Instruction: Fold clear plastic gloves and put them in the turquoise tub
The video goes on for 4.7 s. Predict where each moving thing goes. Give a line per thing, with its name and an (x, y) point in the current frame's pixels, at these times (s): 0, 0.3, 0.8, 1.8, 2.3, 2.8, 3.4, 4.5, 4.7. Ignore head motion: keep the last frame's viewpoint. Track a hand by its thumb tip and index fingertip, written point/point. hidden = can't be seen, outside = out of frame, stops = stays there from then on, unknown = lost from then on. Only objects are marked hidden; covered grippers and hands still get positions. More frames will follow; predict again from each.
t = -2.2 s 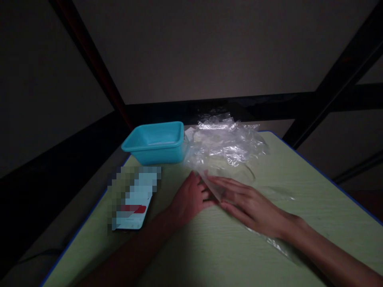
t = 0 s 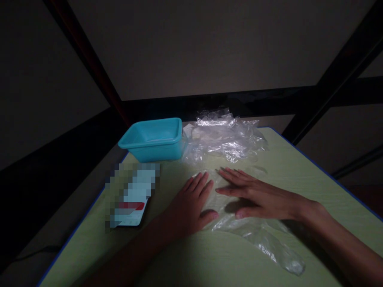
clear plastic glove: (238, 206) (239, 206) (241, 213) (243, 215) (239, 210) (239, 210) (239, 211) (240, 215) (240, 215)
left hand: (218, 215)/(216, 185) (218, 217)/(218, 187) (220, 213)/(220, 195) (218, 209)/(214, 184) (209, 195)/(211, 176) (226, 217)/(224, 190) (228, 226)/(224, 190) outside/(284, 274) outside
right hand: (234, 218)/(216, 190) (232, 198)/(220, 173) (231, 190)/(216, 188) (227, 183)/(226, 162) (223, 186)/(217, 167) (228, 218)/(218, 178) (249, 243)/(218, 181) (221, 203)/(207, 185) (221, 203)/(206, 185)

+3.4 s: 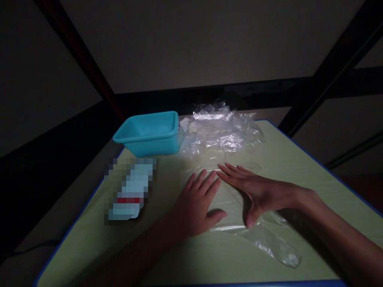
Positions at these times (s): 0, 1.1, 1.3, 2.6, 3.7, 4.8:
clear plastic glove: (236, 201) (236, 204) (236, 204) (238, 206) (241, 208) (241, 208)
left hand: (225, 215)/(221, 182) (264, 285)/(277, 257) outside/(284, 268) (218, 211)/(217, 182) (209, 189)/(209, 189) (208, 189)/(208, 191)
right hand: (245, 230)/(216, 173) (218, 194)/(204, 177) (218, 194)/(203, 178) (225, 190)/(215, 171) (230, 170)/(223, 162) (231, 169)/(223, 164)

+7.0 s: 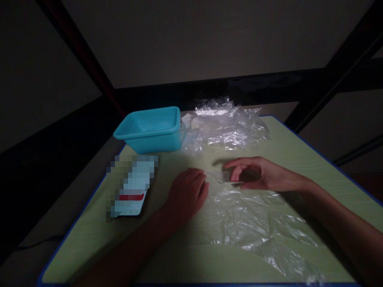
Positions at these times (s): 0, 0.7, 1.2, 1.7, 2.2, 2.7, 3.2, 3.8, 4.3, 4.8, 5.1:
clear plastic glove: (244, 214) (244, 212) (244, 212) (244, 212) (243, 210) (241, 204) (237, 194) (237, 194) (239, 194) (241, 194) (242, 195)
left hand: (204, 183)/(207, 184) (205, 187)/(213, 170) (206, 186)/(211, 171) (208, 188)/(215, 173) (208, 187)/(214, 172) (201, 179)/(206, 167) (203, 178)/(202, 160) (203, 180)/(207, 167) (216, 194)/(222, 193) (230, 225)/(241, 226) (229, 223)/(239, 223)
right hand: (239, 189)/(223, 169) (230, 186)/(218, 181) (236, 183)/(228, 188) (236, 183)/(225, 183) (236, 180)/(225, 179) (242, 173)/(234, 175) (241, 170)/(232, 166) (241, 170)/(232, 167) (247, 196)/(251, 203) (311, 253)/(293, 247) (314, 255)/(297, 253)

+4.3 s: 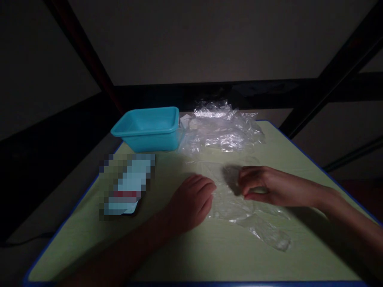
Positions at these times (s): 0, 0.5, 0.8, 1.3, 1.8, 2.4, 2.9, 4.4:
left hand: (211, 194)/(218, 193) (224, 225)/(234, 226) (223, 223)/(233, 223) (225, 224)/(232, 225) (225, 225)/(232, 225) (225, 225)/(232, 226) (229, 231)/(240, 225) (238, 238)/(242, 234)
right hand: (241, 196)/(245, 204) (299, 253)/(283, 247) (302, 255)/(286, 252) (298, 253)/(285, 252) (295, 236)/(279, 248) (262, 204)/(264, 214) (245, 187)/(241, 182) (245, 214)/(249, 215)

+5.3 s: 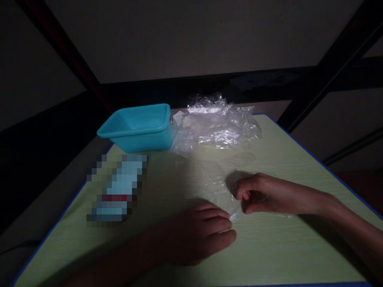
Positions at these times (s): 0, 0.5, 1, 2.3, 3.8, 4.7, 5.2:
left hand: (227, 241)/(232, 237) (227, 241)/(232, 238) (214, 215)/(224, 210) (197, 184)/(194, 168) stops
right hand: (244, 211)/(244, 210) (244, 211)/(244, 211) (235, 182)/(231, 185) (223, 205)/(212, 173) stops

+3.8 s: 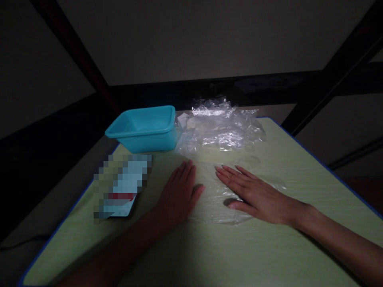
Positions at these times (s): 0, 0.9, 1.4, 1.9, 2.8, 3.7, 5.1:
clear plastic glove: (225, 193) (225, 193) (225, 193) (226, 193) (225, 193) (226, 194) (239, 216)

